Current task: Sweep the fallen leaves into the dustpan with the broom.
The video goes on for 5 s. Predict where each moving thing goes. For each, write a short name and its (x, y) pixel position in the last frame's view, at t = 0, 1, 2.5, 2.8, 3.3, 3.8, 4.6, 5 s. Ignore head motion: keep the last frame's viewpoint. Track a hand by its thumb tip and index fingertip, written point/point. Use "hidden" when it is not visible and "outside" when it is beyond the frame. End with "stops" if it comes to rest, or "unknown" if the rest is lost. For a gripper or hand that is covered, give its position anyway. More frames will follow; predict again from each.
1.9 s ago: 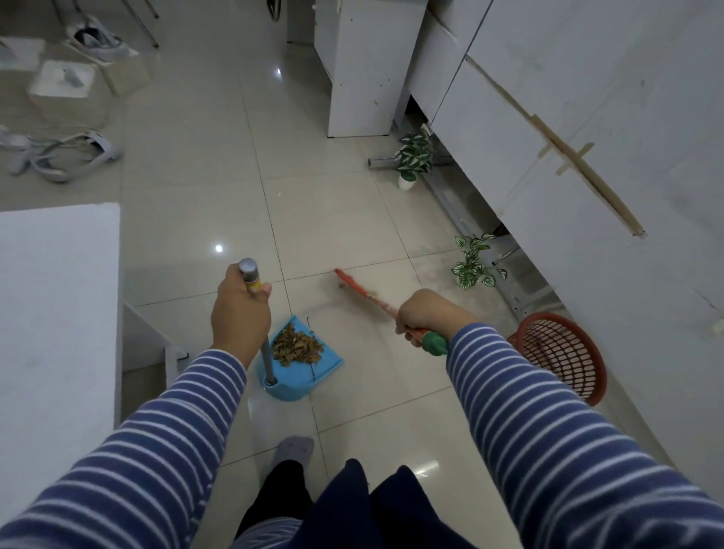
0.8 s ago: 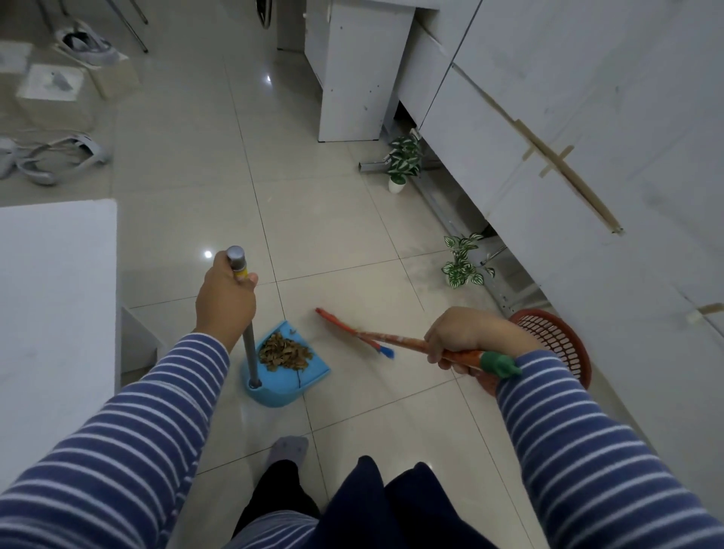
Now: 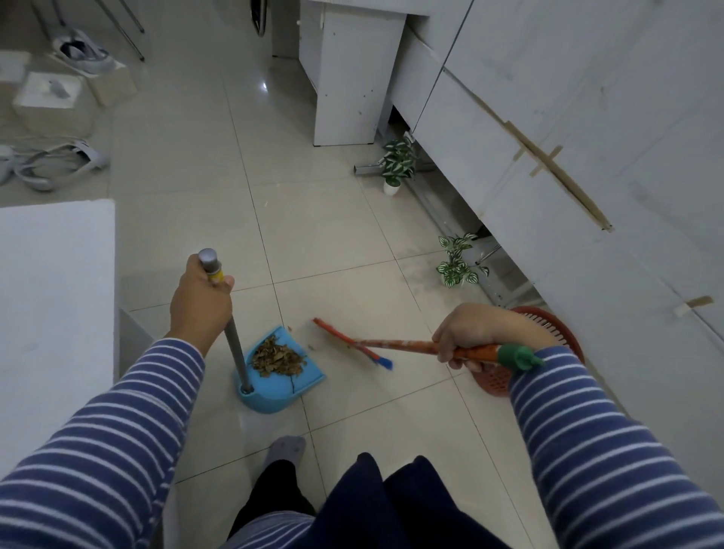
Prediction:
orange-handled broom with multicolored bristles: (402, 345) (354, 339) (418, 407) (407, 446) (458, 454) (444, 466) (428, 440) (426, 436)
blue dustpan with long gray handle: (277, 376) (269, 380) (315, 462) (304, 471) (313, 479) (331, 473) (338, 465) (345, 456)
pile of dry brown leaves: (277, 359) (277, 359) (277, 359) (277, 359) (277, 359) (277, 359) (277, 359) (336, 428)
left hand: (227, 275)/(217, 265) (223, 288)/(213, 283) (244, 374)/(235, 368) (244, 380)/(235, 374) (267, 369)/(256, 358) (297, 357)/(285, 341) (310, 355)/(302, 346) (311, 357)/(302, 347)
right hand: (442, 358)/(445, 363) (374, 359)/(384, 358) (437, 421)/(451, 425) (438, 462)/(444, 462) (493, 477)/(495, 482) (496, 490)/(486, 487) (469, 466)/(461, 462) (454, 466)/(447, 463)

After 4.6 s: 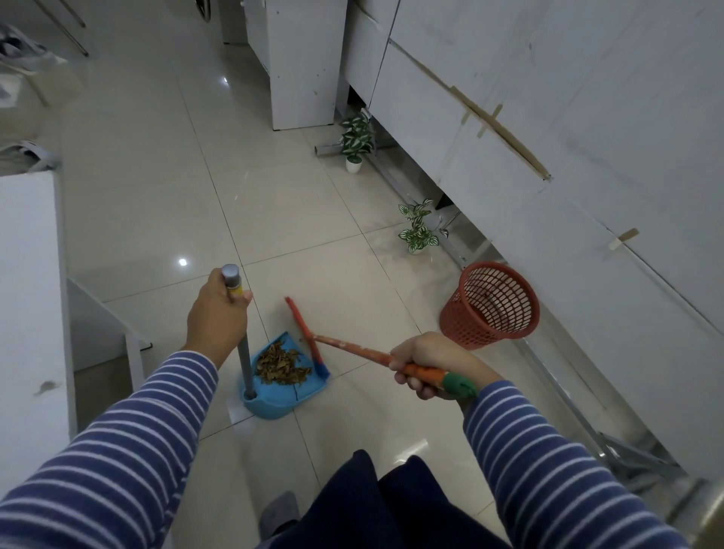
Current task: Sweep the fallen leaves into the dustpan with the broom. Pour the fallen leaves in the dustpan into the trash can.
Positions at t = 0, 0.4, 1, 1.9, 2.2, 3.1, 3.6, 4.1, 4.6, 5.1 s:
orange-handled broom with multicolored bristles: (360, 351) (361, 351) (358, 348) (357, 313) (395, 295) (576, 314) (711, 286) (712, 233) (672, 207) (663, 205)
blue dustpan with long gray handle: (282, 381) (289, 374) (289, 376) (318, 370) (335, 365) (447, 335) (567, 296) (586, 234) (575, 192) (573, 181)
pile of dry brown leaves: (281, 367) (285, 360) (288, 362) (320, 355) (339, 349) (484, 324) (618, 281) (628, 213) (608, 171) (603, 163)
left hand: (248, 288)/(239, 281) (249, 291)/(241, 283) (250, 296)/(238, 281) (290, 283)/(287, 283) (307, 245)/(302, 241) (495, 95)/(494, 70) (665, 26)/outside outside outside outside
right hand: (394, 366)/(390, 367) (385, 371)/(382, 373) (377, 365)/(375, 366) (366, 291)/(370, 291) (393, 251)/(397, 249) (667, 189)/(679, 195) outside outside outside outside

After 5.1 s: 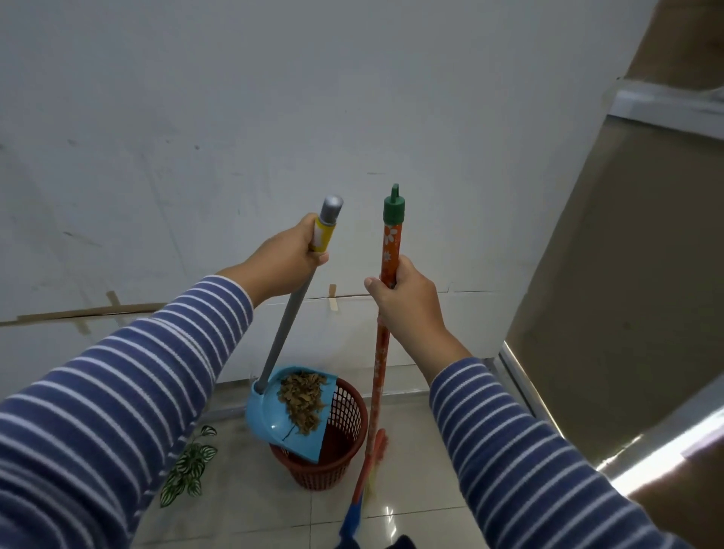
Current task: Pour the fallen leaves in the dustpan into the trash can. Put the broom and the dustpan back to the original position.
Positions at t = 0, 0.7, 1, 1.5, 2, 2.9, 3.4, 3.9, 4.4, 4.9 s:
orange-handled broom with multicolored bristles: (379, 368) (383, 370) (386, 373) (392, 386) (391, 390) (386, 388) (382, 380) (392, 355) (469, 324) (546, 301)
blue dustpan with long gray handle: (291, 413) (290, 399) (293, 401) (304, 413) (304, 417) (301, 411) (302, 421) (325, 422) (410, 407) (516, 353)
pile of dry brown leaves: (302, 400) (304, 394) (308, 395) (323, 407) (323, 449) stops
left hand: (329, 249)/(326, 237) (352, 291)/(359, 278) (358, 302)/(367, 288) (378, 344)/(403, 323) (375, 349)/(399, 329) (363, 347)/(379, 349) (345, 297)/(356, 282) (363, 219)/(369, 202) (442, 203)/(448, 180) (519, 225)/(523, 213)
right hand: (367, 271)/(375, 277) (378, 277)/(384, 280) (376, 280)/(383, 282) (388, 290)/(396, 295) (386, 292)/(394, 295) (382, 291)/(389, 295) (378, 283)/(383, 289) (391, 249)/(397, 241) (466, 228)/(472, 221) (530, 236)/(537, 235)

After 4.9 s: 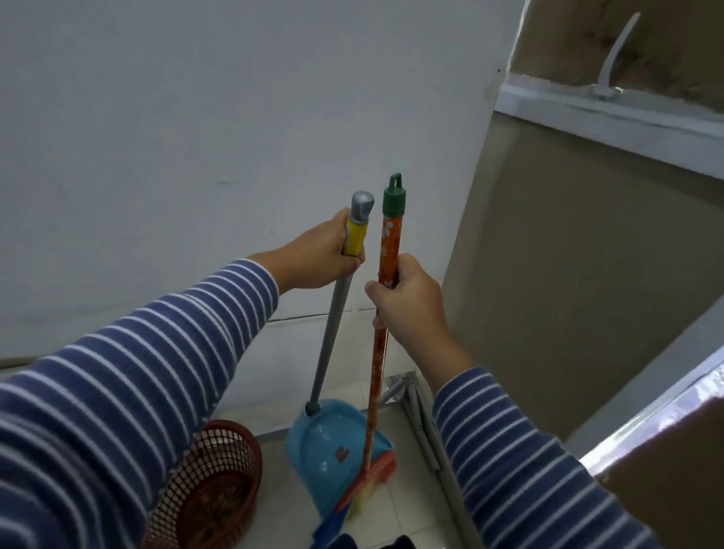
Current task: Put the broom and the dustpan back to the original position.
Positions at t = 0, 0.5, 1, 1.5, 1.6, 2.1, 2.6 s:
orange-handled broom with multicolored bristles: (377, 371) (398, 367) (364, 338) (344, 322) (343, 321) (337, 322) (343, 328)
blue dustpan with long gray handle: (335, 453) (365, 429) (343, 395) (328, 374) (326, 371) (322, 368) (332, 386)
left hand: (362, 256)/(364, 241) (379, 320)/(380, 309) (354, 321)/(357, 318) (339, 305)/(342, 291) (341, 303)/(341, 284) (343, 299)/(340, 270) (347, 288)/(342, 255)
right hand: (370, 274)/(379, 273) (389, 312)/(392, 305) (360, 296)/(364, 293) (341, 278)/(344, 279) (342, 274)/(344, 276) (339, 273)/(348, 272) (348, 277)/(353, 274)

